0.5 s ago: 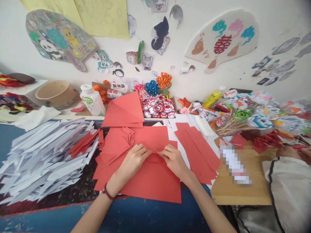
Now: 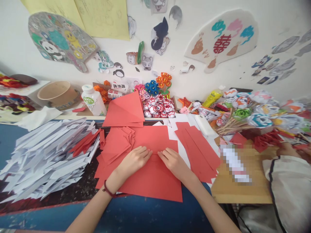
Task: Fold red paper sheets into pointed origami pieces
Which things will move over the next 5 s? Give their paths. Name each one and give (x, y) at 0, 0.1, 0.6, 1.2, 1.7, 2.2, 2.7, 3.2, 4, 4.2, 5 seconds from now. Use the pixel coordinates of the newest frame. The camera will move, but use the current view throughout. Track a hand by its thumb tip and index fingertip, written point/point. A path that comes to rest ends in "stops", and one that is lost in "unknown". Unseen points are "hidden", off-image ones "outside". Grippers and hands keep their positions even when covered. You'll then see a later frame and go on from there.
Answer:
small red folded paper strip: (155, 157) (155, 157) (155, 156) (156, 158) (155, 145) (154, 143) (154, 143) (154, 144) (155, 145) (155, 145) (154, 142)
left hand: (147, 156)/(151, 153) (147, 156)/(152, 154) (145, 158)/(152, 154) (147, 160)/(148, 156) (147, 147)/(148, 149) (147, 144)/(149, 144) (147, 142)/(148, 144) (147, 142)/(147, 144) (145, 143)/(151, 142) (144, 144)/(155, 144) (139, 145)/(147, 143)
right hand: (163, 156)/(158, 155) (163, 156)/(159, 157) (164, 157)/(160, 158) (163, 163)/(160, 154) (165, 147)/(161, 148) (161, 145)/(160, 146) (162, 143)/(162, 145) (161, 144)/(162, 145) (162, 145)/(163, 144) (162, 145)/(163, 143) (162, 145)/(161, 141)

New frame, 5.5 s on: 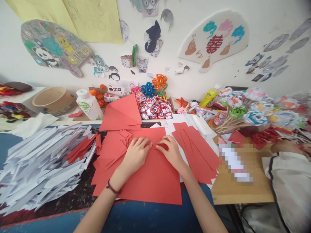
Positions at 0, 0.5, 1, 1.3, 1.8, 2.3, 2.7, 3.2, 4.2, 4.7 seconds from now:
small red folded paper strip: (154, 146) (153, 145) (152, 148) (151, 148) (150, 157) (126, 158) hidden hidden hidden hidden
small red origami paper sheet: hidden hidden hidden hidden hidden hidden hidden (103, 166) (150, 168) (151, 165)
left hand: (148, 149)/(154, 145) (150, 144)/(149, 143) (146, 148)/(145, 150) (143, 149)/(145, 147) (145, 159)/(147, 160) (111, 162)/(119, 160) (106, 155)/(106, 147) (107, 162)/(109, 158) (141, 165)/(145, 162) (141, 165)/(147, 157)
right hand: (157, 145)/(157, 145) (156, 145)/(157, 144) (160, 149)/(157, 150) (158, 150)/(157, 149) (156, 158)/(153, 159) (147, 156)/(144, 160) (153, 152)/(151, 155) (154, 153)/(151, 154) (159, 163)/(156, 164) (157, 156)/(158, 159)

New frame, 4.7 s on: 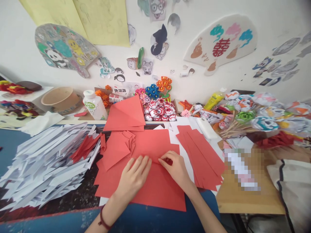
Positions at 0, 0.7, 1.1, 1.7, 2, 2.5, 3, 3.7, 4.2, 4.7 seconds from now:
small red origami paper sheet: (155, 168) (153, 164) (153, 164) (153, 165) (153, 165) (153, 166) (152, 167) (146, 169) (147, 170) (154, 171)
left hand: (144, 167)/(151, 159) (145, 171)/(151, 162) (146, 171)/(151, 161) (145, 170)/(151, 161) (145, 170)/(151, 161) (145, 170)/(152, 161) (145, 169)/(150, 162) (134, 167)/(138, 159) (139, 168)/(146, 161) (141, 168)/(146, 161)
right hand: (161, 158)/(161, 162) (162, 174)/(155, 163) (161, 173)/(155, 161) (162, 173)/(156, 162) (162, 173)/(156, 161) (162, 173)/(155, 161) (161, 174)/(155, 162) (162, 175)/(154, 162) (160, 172)/(151, 162) (175, 174)/(166, 163)

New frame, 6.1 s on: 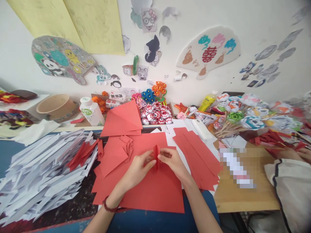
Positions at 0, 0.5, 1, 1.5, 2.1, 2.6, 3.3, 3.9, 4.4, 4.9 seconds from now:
small red origami paper sheet: (156, 157) (152, 171) stops
left hand: (155, 160)/(158, 154) (148, 155)/(148, 160) (147, 158)/(148, 161) (148, 159)/(153, 157) (149, 161)/(153, 160) (148, 164)/(153, 158) (148, 163)/(153, 158) (148, 164)/(153, 157) (147, 164)/(152, 157) (147, 166)/(151, 157)
right hand: (158, 155)/(156, 154) (156, 156)/(158, 163) (158, 156)/(155, 158) (158, 159)/(152, 156) (159, 161)/(152, 157) (159, 160)/(152, 159) (159, 161)/(153, 155) (160, 162)/(151, 155) stops

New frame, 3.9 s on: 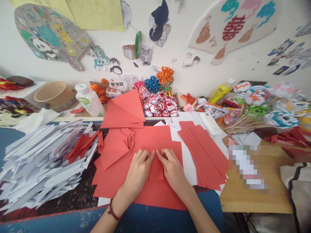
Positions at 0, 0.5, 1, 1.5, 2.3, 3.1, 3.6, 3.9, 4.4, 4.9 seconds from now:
small red origami paper sheet: (155, 167) (156, 167) (157, 168) (158, 167) (157, 167) (157, 174) (155, 160) (152, 163) (156, 153) (155, 163)
left hand: (150, 159)/(156, 152) (149, 160)/(154, 152) (149, 161)/(153, 152) (150, 163)/(156, 153) (147, 161)/(155, 148) (153, 158)/(151, 160) (154, 160)/(153, 157) (150, 156)/(146, 153) (150, 148)/(147, 144) (151, 152)/(150, 150)
right hand: (163, 158)/(154, 150) (164, 158)/(154, 151) (164, 159)/(154, 152) (165, 161)/(154, 151) (170, 165)/(160, 154) (163, 161)/(160, 161) (162, 156)/(163, 159) (162, 164)/(165, 169) (161, 154)/(162, 159) (160, 153)/(160, 157)

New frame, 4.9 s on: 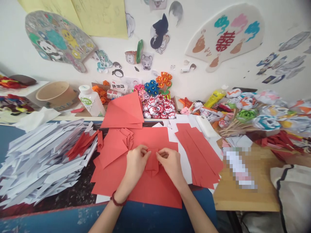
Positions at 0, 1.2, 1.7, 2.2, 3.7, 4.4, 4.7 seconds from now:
left hand: (149, 151)/(148, 150) (148, 155)/(152, 152) (148, 156)/(151, 151) (146, 157)/(153, 151) (145, 160)/(153, 150) (144, 164)/(155, 150) (143, 163)/(154, 150)
right hand: (157, 153)/(158, 156) (160, 155)/(154, 152) (160, 157)/(152, 149) (163, 159)/(153, 150) (162, 161)/(153, 152) (163, 162)/(152, 151) (167, 165)/(155, 154)

